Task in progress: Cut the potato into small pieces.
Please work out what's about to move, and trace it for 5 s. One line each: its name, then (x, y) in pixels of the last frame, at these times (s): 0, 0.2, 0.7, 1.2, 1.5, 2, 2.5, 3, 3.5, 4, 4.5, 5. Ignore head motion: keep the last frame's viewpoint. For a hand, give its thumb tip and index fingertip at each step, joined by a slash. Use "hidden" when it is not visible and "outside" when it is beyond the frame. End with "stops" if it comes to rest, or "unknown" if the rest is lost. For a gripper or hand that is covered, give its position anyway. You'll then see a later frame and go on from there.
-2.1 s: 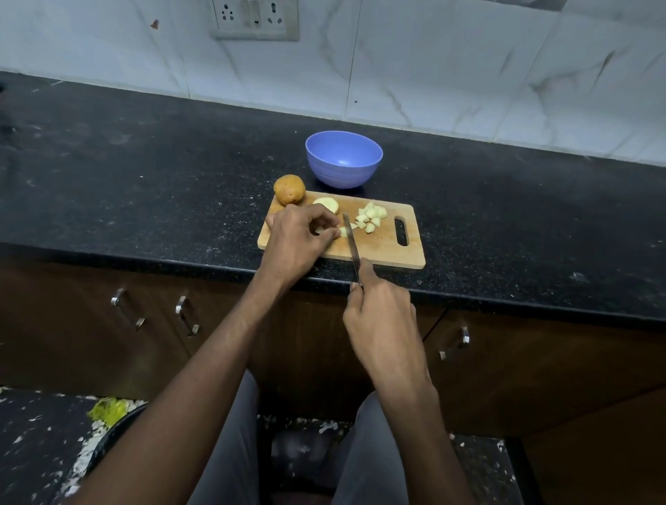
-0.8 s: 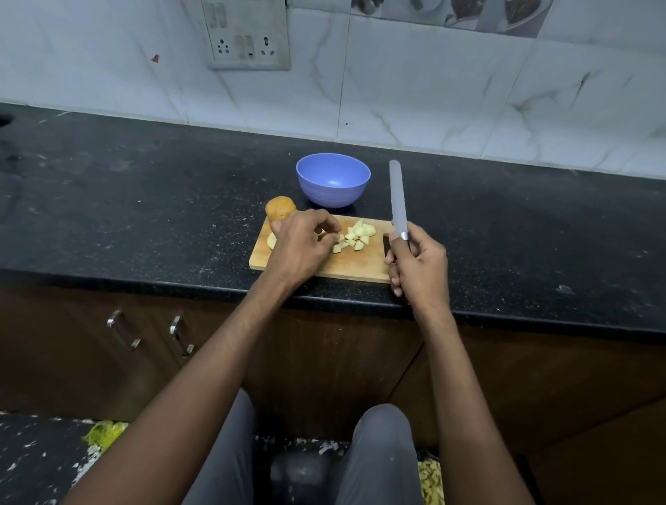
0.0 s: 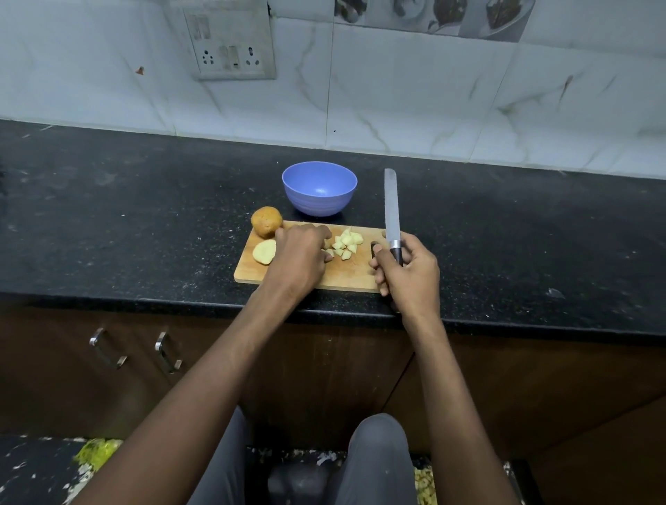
kitchen knife with black handle: (393, 224) (384, 204) (362, 201) (358, 198) (360, 198) (373, 193) (337, 191) (319, 215) (332, 218) (343, 221) (326, 265) (324, 271)
potato strip: hidden hidden hidden hidden hidden hidden (306, 254) (314, 259) (320, 261) (319, 263) (319, 256) (318, 256)
left hand: (326, 252)/(328, 232) (327, 256)/(327, 237) (329, 247)/(332, 235) (343, 248)/(343, 222) (352, 242)/(349, 214) (333, 235)/(337, 217) (274, 243)/(279, 229) (299, 250)/(302, 246) (312, 254)/(308, 255) (314, 263)/(312, 255) (308, 258)/(313, 247) (307, 257)/(312, 247)
right hand: (381, 245)/(383, 234) (376, 217)/(374, 212) (357, 212)/(358, 214) (358, 212)/(355, 216) (359, 210)/(356, 215) (364, 205)/(361, 206) (325, 217)/(331, 215) (318, 265)/(320, 244) (322, 260)/(329, 245) (339, 251)/(337, 246) (325, 294)/(336, 250) (328, 307)/(337, 266)

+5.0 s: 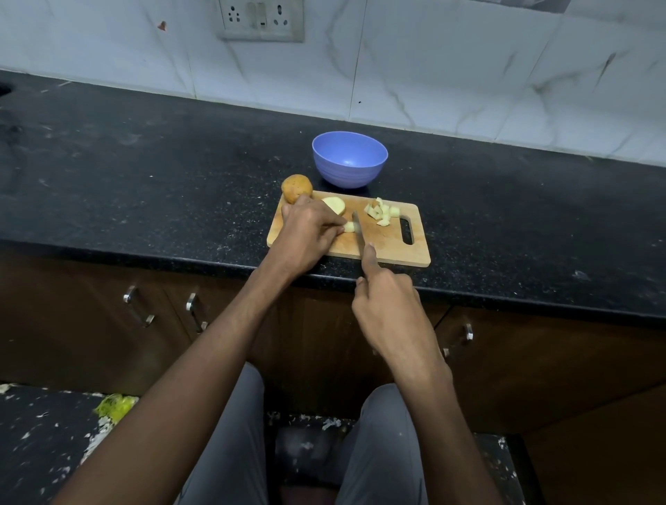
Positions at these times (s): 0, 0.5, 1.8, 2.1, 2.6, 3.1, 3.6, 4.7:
kitchen knife with black handle: (360, 239) (358, 239) (379, 250) (405, 199) (421, 193) (415, 192) stops
potato strip: (350, 226) (344, 227) (346, 228) (350, 227) (366, 229) hidden hidden hidden
left hand: (339, 227)/(344, 217) (338, 227)/(337, 211) (339, 232)/(345, 212) (361, 236)/(355, 214) (367, 225)/(363, 223) (356, 214)/(366, 197) (360, 215)/(365, 201) (332, 217)/(338, 185)
right hand: (363, 275)/(372, 236) (361, 271)/(366, 233) (382, 268)/(377, 222) (405, 222)/(406, 178) (411, 208)/(407, 193) (405, 209)/(409, 186) (404, 211)/(408, 189) (380, 218)/(405, 189)

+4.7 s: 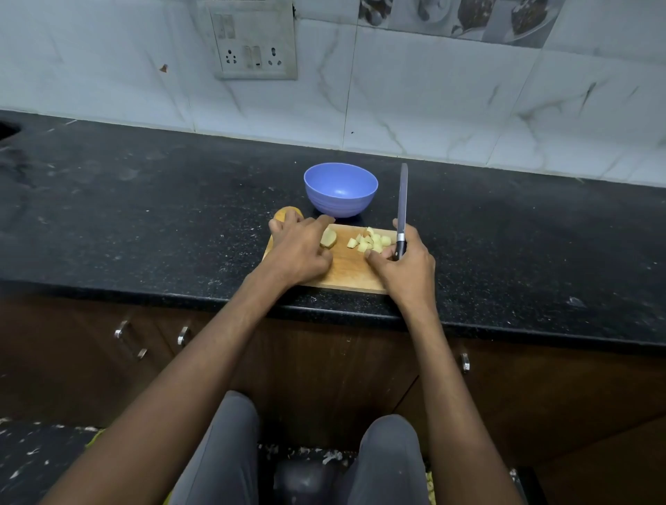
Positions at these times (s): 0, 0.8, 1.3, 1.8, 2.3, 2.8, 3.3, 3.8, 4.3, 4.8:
kitchen knife with black handle: (402, 221) (388, 228) (341, 261) (338, 261) (337, 258) (337, 258) (336, 258) (327, 258) (328, 261) (324, 255)
round potato slice: (329, 237) (325, 249) stops
left hand: (323, 248)/(329, 216) (330, 259)/(328, 222) (330, 256)/(330, 235) (332, 257)/(334, 240) (331, 256)/(334, 241) (331, 254)/(332, 238) (330, 256)/(326, 232) (318, 254)/(321, 236) stops
right hand: (370, 248)/(394, 219) (386, 245)/(390, 234) (341, 284)/(343, 268) (338, 284)/(343, 266) (336, 285)/(338, 275) (340, 282)/(339, 264) (339, 281)/(335, 272) (328, 281)/(324, 268) (329, 289)/(332, 274) (326, 286)/(329, 268)

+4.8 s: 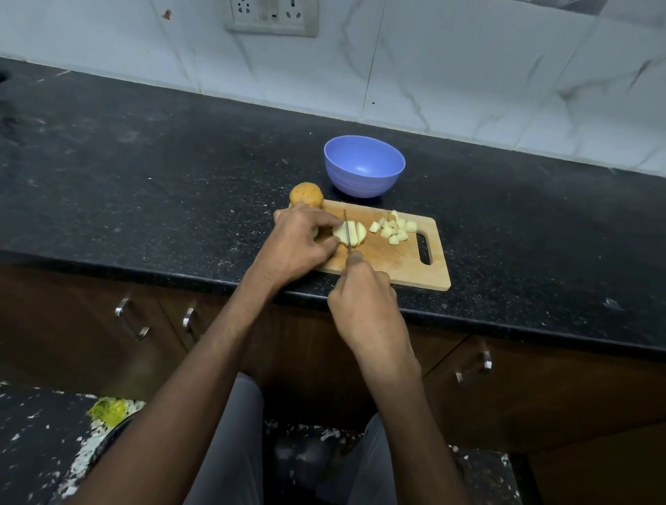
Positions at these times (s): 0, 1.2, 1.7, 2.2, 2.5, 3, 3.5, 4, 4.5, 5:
kitchen knife with black handle: (348, 239) (342, 246) (344, 245) (381, 225) (366, 204) (395, 219) (376, 269) (368, 267) (402, 213) (399, 195)
small potato sliver: hidden hidden (337, 235) (333, 233) (329, 230) (356, 233) (364, 246) (366, 248) (365, 245) hidden
left hand: (335, 239)/(343, 222) (329, 237)/(337, 232) (330, 238)/(336, 233) (333, 242)/(336, 221) (328, 232)/(333, 214) (346, 232)/(346, 216) (353, 244)/(360, 211) (351, 238)/(353, 207) (354, 241)/(358, 212) (361, 230)/(368, 205)
right hand: (349, 274)/(352, 254) (342, 284)/(349, 257) (347, 269)/(333, 264) (360, 250)/(381, 220) (346, 236)/(368, 210) (385, 240)/(394, 222) (372, 294)/(383, 257) (365, 294)/(363, 271) (381, 249)/(396, 235) (388, 229)/(396, 217)

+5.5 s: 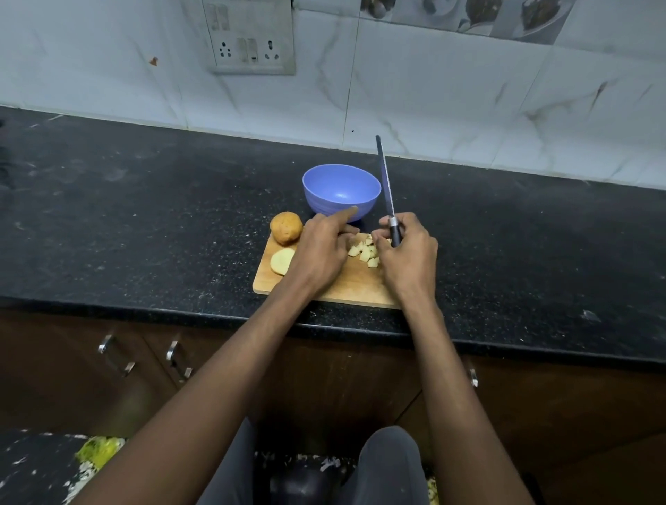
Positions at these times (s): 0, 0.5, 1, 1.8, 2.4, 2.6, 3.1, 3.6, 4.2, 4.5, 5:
kitchen knife with black handle: (391, 206) (337, 215) (331, 219) (362, 231) (368, 261) (360, 278) (349, 290) (345, 287) (345, 282) (344, 286) (342, 291)
round potato slice: (322, 249) (319, 249) (316, 253) (312, 274) stops
pile of diced potato: (365, 250) (366, 257) (367, 264) stops
left hand: (347, 234)/(352, 205) (318, 258)/(316, 242) (317, 259)/(317, 251) (336, 279)/(335, 269) (331, 270)/(329, 265) (327, 269)/(327, 265) (327, 272)/(329, 264) (326, 271)/(330, 263) (325, 271)/(327, 246) (325, 271)/(324, 249) (325, 269)/(322, 253)
right hand: (375, 235)/(382, 222) (328, 253)/(335, 237) (323, 259)/(332, 241) (357, 267)/(361, 255) (368, 282)/(361, 287) (360, 298)/(359, 270) (350, 317)/(367, 280) (352, 328)/(362, 289) (352, 309)/(354, 286) (346, 322)/(360, 283) (343, 327)/(357, 287)

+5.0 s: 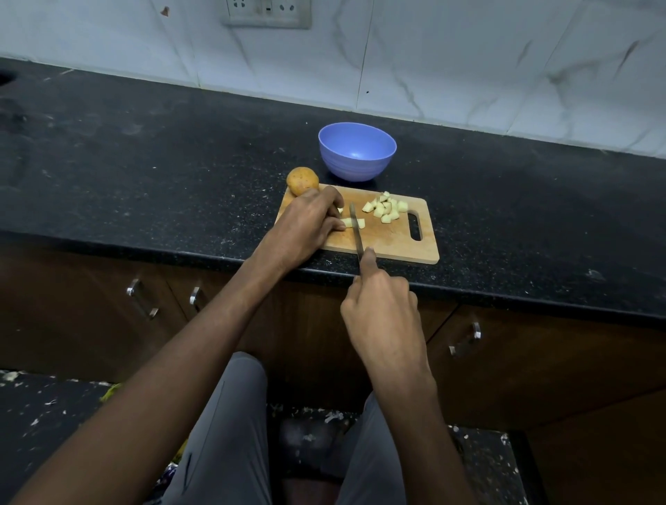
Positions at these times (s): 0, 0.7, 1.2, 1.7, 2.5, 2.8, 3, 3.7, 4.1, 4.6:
kitchen knife with black handle: (358, 238) (357, 240) (362, 249) (404, 205) (387, 188) (400, 191) (395, 190) (387, 170) (401, 159) (384, 177)
pile of diced potato: (386, 207) (386, 207) (386, 207) (386, 207) (374, 206) (380, 203) (380, 204) (371, 207) stops
left hand: (341, 222)/(338, 206) (342, 223)/(339, 207) (341, 225)/(342, 207) (344, 222)/(346, 211) (353, 219)/(361, 215) (357, 213)/(370, 197) (358, 215)/(371, 191) (342, 204)/(345, 186) (315, 200)/(315, 188) (330, 206)/(324, 210)
right hand: (359, 271)/(373, 236) (358, 275)/(373, 236) (367, 275)/(366, 272) (384, 232)/(398, 222) (373, 220)/(389, 208) (383, 218)/(392, 212) (371, 217)/(392, 210) (375, 204)/(387, 189) (384, 195)/(393, 181) (370, 209)/(374, 200)

